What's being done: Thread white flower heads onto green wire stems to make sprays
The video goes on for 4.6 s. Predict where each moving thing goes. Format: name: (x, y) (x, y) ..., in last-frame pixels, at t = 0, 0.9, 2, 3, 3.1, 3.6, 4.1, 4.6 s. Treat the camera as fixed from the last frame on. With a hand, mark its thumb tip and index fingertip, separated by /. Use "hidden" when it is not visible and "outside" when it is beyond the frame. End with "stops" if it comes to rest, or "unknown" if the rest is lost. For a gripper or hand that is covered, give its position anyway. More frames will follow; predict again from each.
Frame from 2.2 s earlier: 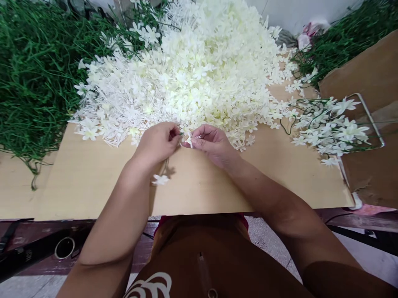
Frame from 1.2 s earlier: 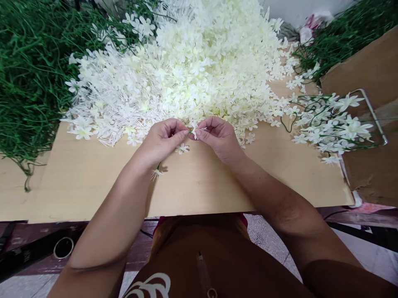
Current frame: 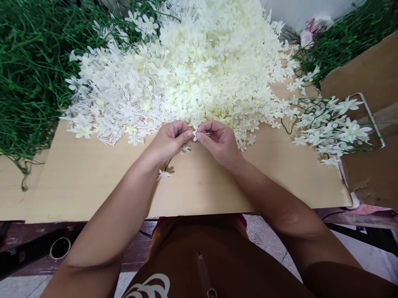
left hand: (198, 135)/(189, 138) (195, 141)/(192, 142) (200, 135)/(188, 146) (187, 122)/(190, 132) (188, 125)/(189, 133) (186, 124)/(187, 132) (15, 83)/(65, 104) (87, 76)/(115, 103)
right hand: (193, 135)/(199, 134) (196, 142)/(203, 140) (194, 142)/(199, 140) (370, 116)/(397, 90) (297, 127)/(293, 122) (283, 124)/(279, 122) (155, 120)/(146, 119) (174, 102)/(166, 100)

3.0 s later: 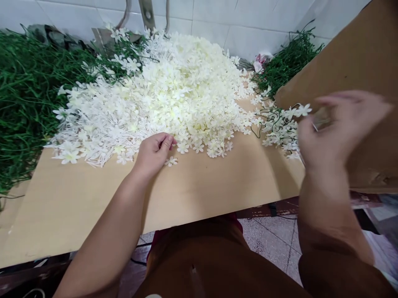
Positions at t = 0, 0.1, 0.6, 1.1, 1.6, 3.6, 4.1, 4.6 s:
left hand: (172, 137)/(176, 145) (173, 140)/(175, 147) (171, 139)/(173, 146) (11, 120)/(57, 134) (80, 108)/(104, 128) outside outside outside
right hand: (304, 119)/(314, 101) (262, 132)/(258, 128) (252, 131)/(250, 129) (143, 139)/(134, 138) (159, 121)/(152, 121) (212, 142)/(204, 142) (214, 147)/(205, 147) (212, 151)/(202, 153)

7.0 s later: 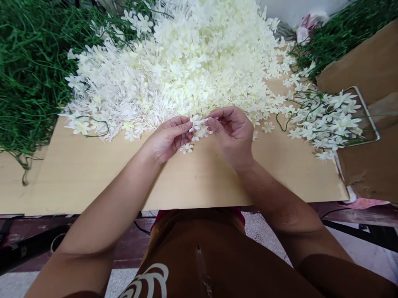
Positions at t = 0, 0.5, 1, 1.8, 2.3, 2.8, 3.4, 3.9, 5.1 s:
green wire stem: (103, 123) (103, 123) (103, 123) (103, 123) (103, 123) (104, 126) (107, 127) (96, 86) (189, 166)
white flower head: (197, 123) (198, 126) (197, 129) (199, 131) (206, 131) (205, 133) (206, 130) (204, 132) (198, 137)
left hand: (198, 123)/(190, 124) (203, 127)/(195, 127) (205, 129)/(194, 126) (203, 128)/(198, 130) (100, 135)/(83, 141) (107, 141)/(95, 143) (118, 136)/(112, 127) (85, 79)/(68, 64) (203, 140)/(194, 151)
right hand: (206, 119)/(209, 119) (203, 125)/(202, 126) (198, 130)/(202, 131) (194, 134)/(204, 130) (205, 134)/(211, 133) (202, 136)/(207, 135) (204, 134)/(210, 132) (200, 138)/(207, 135) (195, 142)/(202, 138)

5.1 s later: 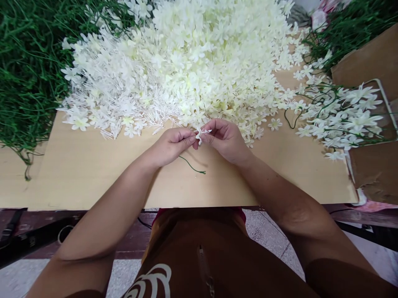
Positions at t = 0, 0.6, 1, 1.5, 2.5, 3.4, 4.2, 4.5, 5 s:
green wire stem: (190, 165) (191, 161) (191, 161) (191, 157) (189, 155) (206, 156) (191, 175) (184, 178) (182, 163)
white flower head: (200, 135) (198, 138) (197, 138) (203, 133) (194, 135) (226, 153) (211, 177) (204, 187) (204, 168)
left hand: (205, 137)/(196, 149) (199, 140)/(194, 150) (199, 141)/(194, 149) (206, 130)/(199, 144) (208, 132)/(190, 146) (206, 155)/(210, 157) (203, 164)/(203, 170) (205, 167)/(205, 172) (199, 147)/(199, 152)
right hand: (197, 140)/(205, 135) (192, 143)/(204, 140) (192, 141)/(202, 138) (200, 134)/(205, 129) (186, 141)/(200, 136) (223, 151)/(230, 150) (168, 123)/(166, 120) (169, 117)/(168, 124) (192, 93)/(203, 99)

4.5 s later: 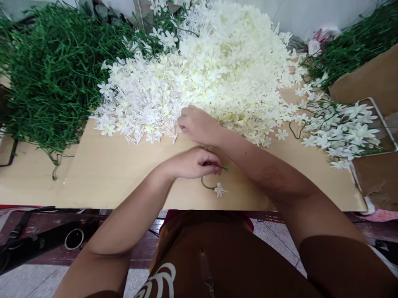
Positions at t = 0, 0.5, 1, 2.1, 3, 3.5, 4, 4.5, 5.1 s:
green wire stem: (203, 180) (200, 165) (193, 126) (207, 139) (212, 142) (197, 130) (199, 134) (198, 156) (198, 156)
white flower head: (220, 190) (219, 172) hidden hidden hidden hidden hidden (208, 155) (208, 154)
white flower head: hidden hidden hidden (215, 140) (220, 137) (217, 145) (216, 134) (220, 128) (215, 135)
left hand: (220, 171)/(220, 176) (215, 153)/(214, 157) (193, 132)/(194, 124) (219, 139)/(214, 135) (222, 139)/(213, 140) (195, 133)/(193, 129) (199, 126)/(196, 127) (212, 136)/(206, 135) (218, 132)/(204, 138)
right hand: (186, 126)/(183, 131) (210, 106)/(219, 111) (231, 134)/(237, 131) (219, 140)/(220, 144) (221, 141)/(225, 131) (215, 148)/(219, 146) (214, 135)/(218, 135) (222, 127)/(222, 130) (212, 139)/(219, 137)

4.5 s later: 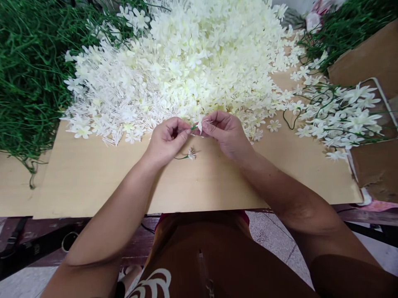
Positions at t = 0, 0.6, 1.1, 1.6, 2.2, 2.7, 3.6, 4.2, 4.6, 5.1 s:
white flower head: (192, 154) (192, 153) (193, 155) (191, 159) (191, 157) (191, 156) (188, 162) hidden hidden hidden
white flower head: (200, 124) (197, 132) (195, 134) (197, 132) (195, 137) (195, 132) (190, 137) outside hidden hidden
left hand: (194, 133)/(188, 133) (200, 129)/(187, 135) (201, 132)/(188, 137) (203, 129)/(192, 143) (199, 133)/(189, 145) (200, 128)/(189, 143) (199, 130)/(185, 147) (197, 124)/(197, 135) (202, 129)/(198, 141) (199, 133)/(199, 143)
right hand: (200, 124)/(205, 126) (191, 137)/(203, 134) (188, 138)/(200, 136) (192, 136)/(202, 133) (189, 137)/(200, 137) (188, 136)/(199, 134) (183, 140)/(196, 135) outside (291, 111)/(292, 102) (263, 108)/(272, 101)

